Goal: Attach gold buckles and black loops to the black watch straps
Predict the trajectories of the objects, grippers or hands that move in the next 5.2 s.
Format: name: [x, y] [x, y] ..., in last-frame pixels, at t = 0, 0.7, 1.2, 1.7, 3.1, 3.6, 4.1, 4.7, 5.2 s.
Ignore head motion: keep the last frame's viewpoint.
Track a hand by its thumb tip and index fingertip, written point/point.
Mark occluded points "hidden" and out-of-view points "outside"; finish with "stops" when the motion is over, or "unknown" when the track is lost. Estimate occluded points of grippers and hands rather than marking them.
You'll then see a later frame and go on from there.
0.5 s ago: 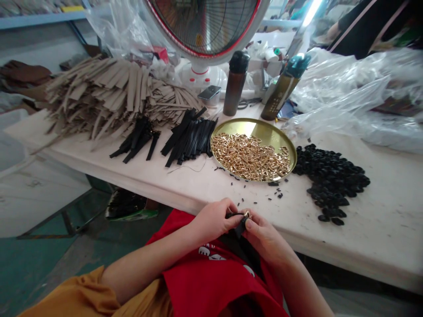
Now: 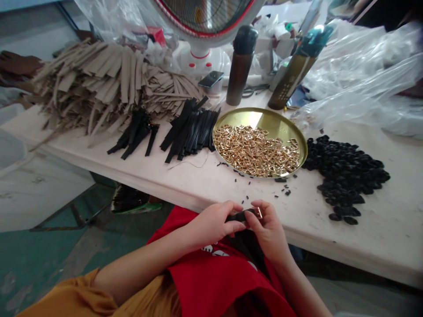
black watch strap with gold buckle: [239, 217] [240, 216] [260, 207] [251, 194] [260, 190] stops
black watch strap: hidden hidden hidden hidden [232, 210] [224, 213] [225, 223] [239, 199] [249, 205]
small black loop: hidden hidden hidden hidden hidden [306, 165] [265, 194] [256, 195] [254, 204]
left hand: [243, 227]/[244, 213] [240, 223]/[242, 223] [259, 213]/[264, 194] [206, 136]/[203, 137] [259, 197]/[255, 201] [247, 196]/[249, 199] [246, 207]/[257, 205] [248, 202]/[247, 209] [249, 207]/[250, 215]
right hand: [249, 212]/[253, 209] [245, 219]/[245, 219] [267, 204]/[259, 200] [281, 194]/[282, 191] [310, 166]/[314, 163] [307, 169]/[308, 169] [271, 193]/[267, 191] [262, 197]/[259, 189] [257, 206]/[254, 200]

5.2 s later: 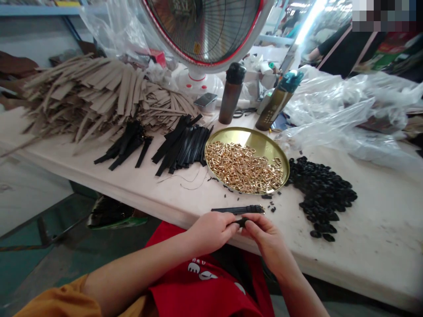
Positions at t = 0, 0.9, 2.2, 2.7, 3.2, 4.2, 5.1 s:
black watch strap: [238, 223] [225, 198] [228, 203] [230, 209] [224, 211] [227, 223] [238, 228]
gold buckle: hidden [267, 176] [243, 205] [244, 202] [240, 206] [238, 218] [237, 228]
left hand: [238, 225]/[238, 233] [228, 200]/[230, 206] [233, 209]/[233, 210] [232, 212]/[232, 216] [225, 214]/[223, 221] [230, 226]/[231, 227] [235, 233]/[232, 238]
right hand: [245, 224]/[243, 217] [265, 180]/[263, 179] [249, 203]/[246, 203] [246, 204]/[244, 201] [245, 207]/[243, 203] [240, 219]/[240, 219] [241, 231]/[241, 236]

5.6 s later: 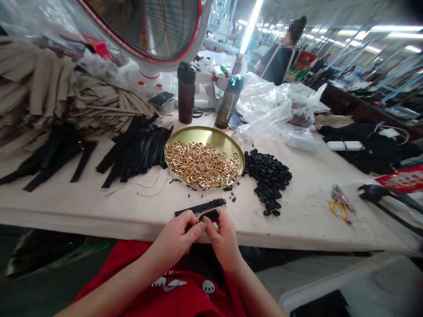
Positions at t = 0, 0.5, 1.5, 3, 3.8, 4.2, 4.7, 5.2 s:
black watch strap: [202, 218] [203, 215] [202, 230] [226, 187] [208, 216] [201, 217] [199, 221] [202, 228]
small black loop: hidden hidden [275, 188] [250, 201] [228, 211] [215, 212] [209, 216] [211, 225]
left hand: [204, 223]/[195, 233] [207, 220]/[203, 227] [209, 232]/[209, 237] [239, 189]/[237, 191] [214, 217]/[215, 220] [204, 219]/[207, 222] [199, 223]/[199, 232] [205, 231]/[208, 238]
right hand: [207, 221]/[206, 222] [210, 215]/[209, 215] [275, 190]/[271, 185] [252, 201]/[253, 196] [230, 212]/[230, 209] [218, 213]/[218, 211] [212, 220]/[211, 215] [215, 226]/[214, 222]

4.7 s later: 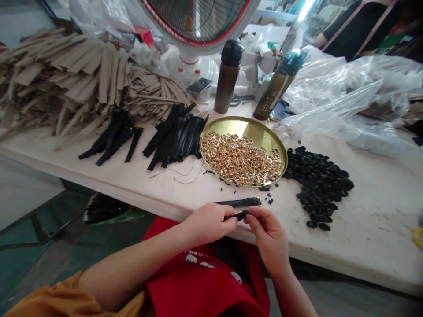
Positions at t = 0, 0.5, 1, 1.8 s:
black watch strap: [235, 217] [238, 225] [236, 221] [230, 234]
gold buckle: hidden hidden [238, 220] [233, 232]
small black loop: [245, 214] [249, 224] [243, 221] [238, 240]
left hand: [235, 219]/[234, 227] [244, 229]/[245, 237] [237, 229]/[239, 213] [232, 237]/[231, 233]
right hand: [249, 219]/[248, 213] [253, 226]/[251, 222] [247, 222]/[244, 219] [240, 235]/[232, 236]

